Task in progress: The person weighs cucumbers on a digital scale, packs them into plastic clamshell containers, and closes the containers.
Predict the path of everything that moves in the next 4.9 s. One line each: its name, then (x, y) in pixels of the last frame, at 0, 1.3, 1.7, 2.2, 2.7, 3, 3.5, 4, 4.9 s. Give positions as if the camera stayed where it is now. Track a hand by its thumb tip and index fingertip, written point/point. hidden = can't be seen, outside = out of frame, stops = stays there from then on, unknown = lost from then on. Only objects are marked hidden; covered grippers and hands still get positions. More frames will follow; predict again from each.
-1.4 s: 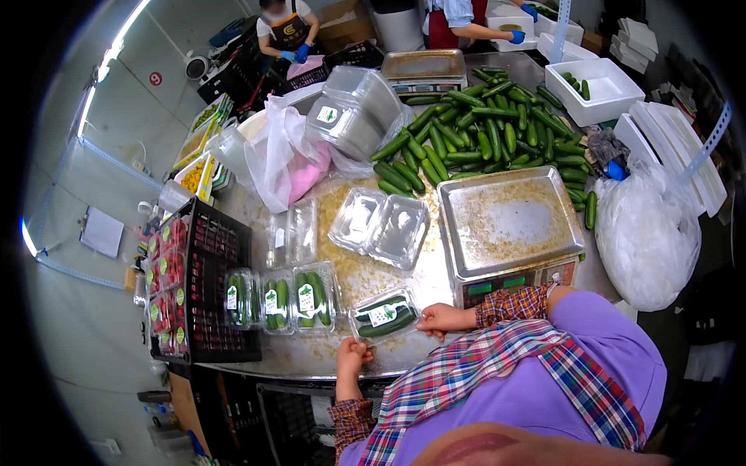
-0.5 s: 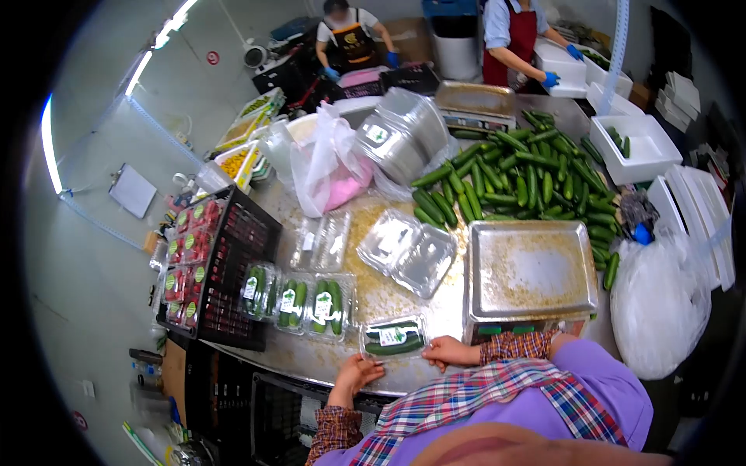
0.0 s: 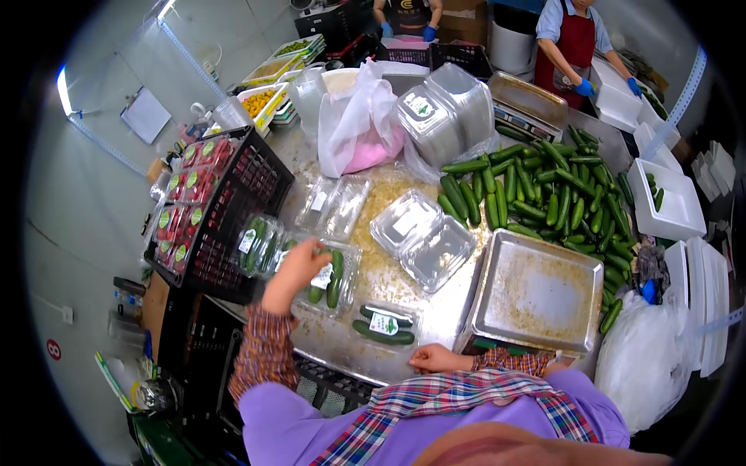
translucent plastic bag of cherry tomatoes: (360, 126) (374, 144) (375, 141) (374, 138) (374, 145) (374, 143) (375, 140) (374, 140) (370, 155)
left hand: (330, 260)/(321, 251) (362, 169)/(364, 170) (373, 138)/(374, 135) (376, 133)/(369, 130) (371, 140)/(366, 135) (372, 141)/(367, 138) (369, 141)/(372, 143) (371, 146)/(371, 154) (360, 178)/(359, 170)

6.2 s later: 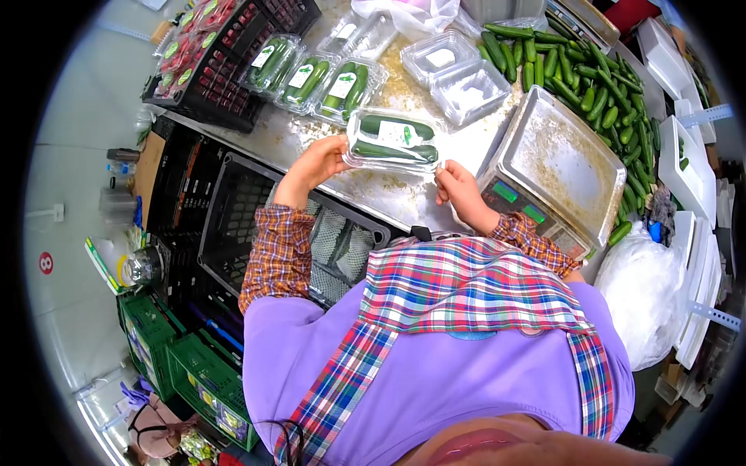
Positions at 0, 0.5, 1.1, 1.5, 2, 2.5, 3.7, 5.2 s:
clear labeled clamshell pack of two cucumbers: (393, 140) (330, 85) (300, 70) (294, 64) stops
clear hinged clamshell container: (456, 77) (456, 77) (456, 77) (456, 77) (462, 74) (461, 73) (469, 94) (416, 160)
white foam net sleeve: hidden hidden hidden hidden hidden hidden (695, 301) (511, 236)
left hand: (344, 137)/(356, 137) (296, 91)/(307, 90) (282, 79)/(278, 93) (363, 68)/(348, 55) (478, 107)/(476, 93) (468, 102)/(463, 97) (435, 153)/(434, 154) (496, 194)/(513, 211)
right hand: (437, 169)/(438, 178) (427, 139)/(421, 133) (472, 202)/(466, 199) (552, 224)/(549, 217) (692, 321)/(694, 317) (656, 324)/(661, 323) (697, 309)/(702, 294) (536, 228)/(497, 218)

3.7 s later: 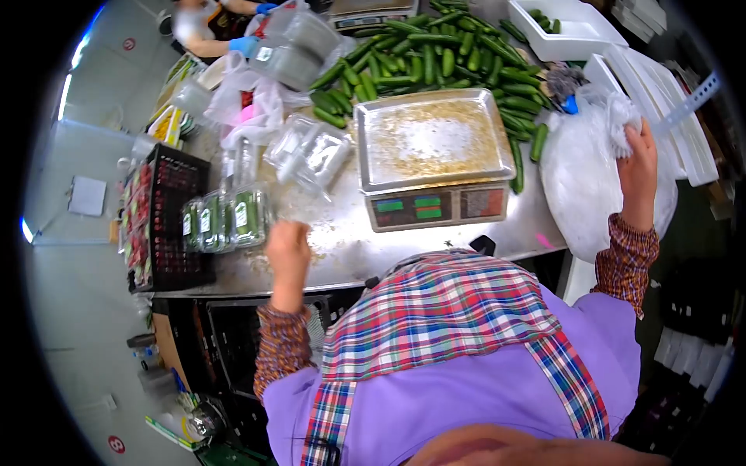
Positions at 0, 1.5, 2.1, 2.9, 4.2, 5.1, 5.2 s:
clear hinged clamshell container: (305, 169) (305, 240) (305, 240) (305, 240) (317, 247) (318, 237) (317, 238)
white foam net sleeve: (621, 122) (375, 246) (371, 269) (375, 274) (334, 252) (339, 245) (342, 244)
left hand: (304, 229)/(302, 232) (340, 230)/(363, 229) (362, 252)/(364, 266) (346, 268)/(361, 280) (322, 268)/(318, 265) (333, 260)/(327, 255) (340, 252)/(334, 243)
right hand: (630, 127)/(623, 109) (383, 228)/(361, 242) (370, 254)/(379, 264) (375, 253)/(379, 271) (342, 225)/(328, 222) (341, 228)/(341, 229) (339, 229)/(339, 228)

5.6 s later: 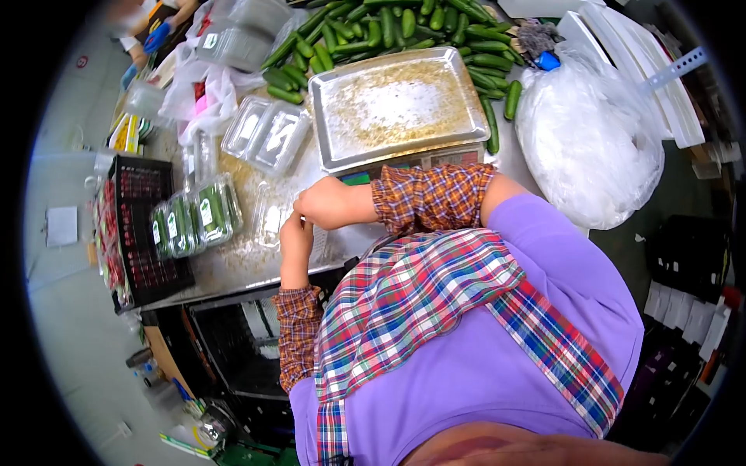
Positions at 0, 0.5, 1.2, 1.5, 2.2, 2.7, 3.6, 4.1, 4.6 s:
clear hinged clamshell container: (287, 225) (285, 222) (281, 228) (281, 237) (279, 241) (278, 241) (278, 240) (276, 239) (273, 252)
white foam net sleeve: (316, 239) (312, 229) (312, 235) (312, 243) (312, 244) (312, 247) stops
dark green cucumber: hidden hidden (498, 28) (495, 33) outside (397, 105) (383, 125) stops
green cucumber: hidden hidden hidden hidden hidden hidden outside outside (409, 114)
left hand: (311, 218)/(305, 214) (308, 214)/(306, 221) (309, 225)/(303, 231) (309, 232)/(304, 240) stops
right hand: (315, 218)/(313, 212) (408, 95)/(405, 92) (453, 34)/(458, 17) (458, 41)/(462, 20) outside (398, 58)/(395, 74) outside outside (389, 80)/(409, 82)

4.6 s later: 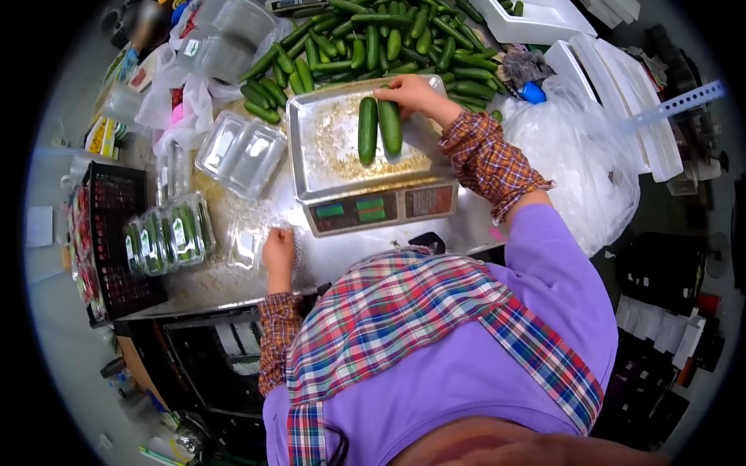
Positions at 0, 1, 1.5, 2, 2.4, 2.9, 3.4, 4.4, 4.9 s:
clear hinged clamshell container: (261, 247) (264, 266) (263, 265) (261, 265) (261, 265) (261, 265) (261, 265) (258, 270) (261, 264)
dark green cucumber: (367, 130) (367, 130) (367, 130) (364, 131) (366, 118) (369, 116) (261, 244) (270, 255) (273, 255)
green cucumber: (389, 122) (384, 136) (384, 141) (390, 133) (382, 132) (384, 129) (275, 249) (286, 264) (287, 265)
left hand: (291, 232)/(285, 238) (265, 241)/(270, 241) (266, 245)/(268, 245) (356, 128)/(340, 142) (388, 119)/(352, 118) (384, 144)/(355, 116) (283, 258)/(254, 241) (280, 293)/(280, 288) (274, 287)/(267, 282)
right hand: (375, 92)/(390, 95) (407, 116)/(395, 112) (394, 139)/(376, 135) (388, 119)/(391, 119) (389, 120)/(385, 113) (419, 128)/(410, 109) (340, 195)/(326, 188) (313, 256)/(303, 254) (308, 258)/(303, 257)

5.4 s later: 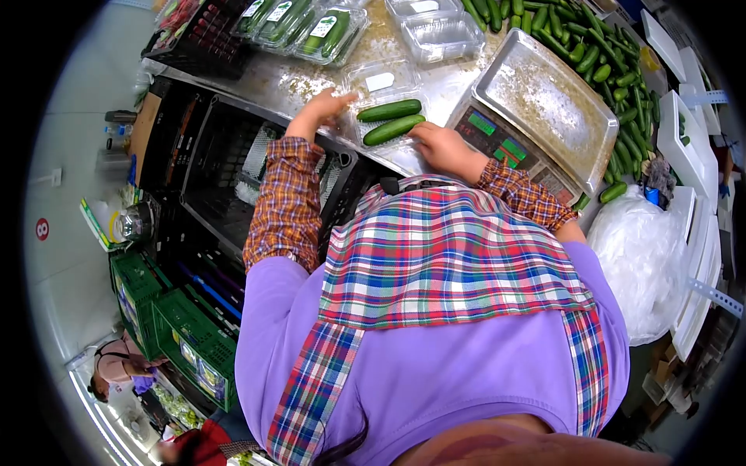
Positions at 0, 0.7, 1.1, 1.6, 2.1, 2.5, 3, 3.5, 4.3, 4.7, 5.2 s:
clear hinged clamshell container: (386, 105) (397, 122) (398, 125) (394, 101) (393, 102) (369, 72) (329, 21) (328, 23) (346, 25) stops
dark green cucumber: (389, 111) (396, 113) (398, 114) (395, 94) (395, 95) (366, 64) (323, 17) (320, 17) hidden hidden hidden
green cucumber: (393, 129) (399, 133) (403, 132) (392, 110) (390, 112) (370, 84) (334, 27) (333, 24) hidden hidden hidden
left hand: (358, 96)/(336, 93) (367, 115)/(361, 113) (371, 146)/(354, 112) (353, 111)/(352, 103) (352, 120)/(352, 114) (334, 68)/(347, 72) (304, 25)/(312, 35) (302, 44)/(302, 53) (487, 160)/(492, 162) (471, 178)/(471, 176) (478, 175)/(478, 173)
right hand: (420, 144)/(412, 135) (445, 119)/(451, 97) (441, 139)/(451, 120) (421, 127)/(424, 129) (419, 131)/(426, 125) (413, 83)/(415, 74) (433, 110)/(428, 103) (443, 142)/(437, 136) (474, 167)/(468, 172) (694, 245)/(695, 239) (641, 277)/(644, 275)

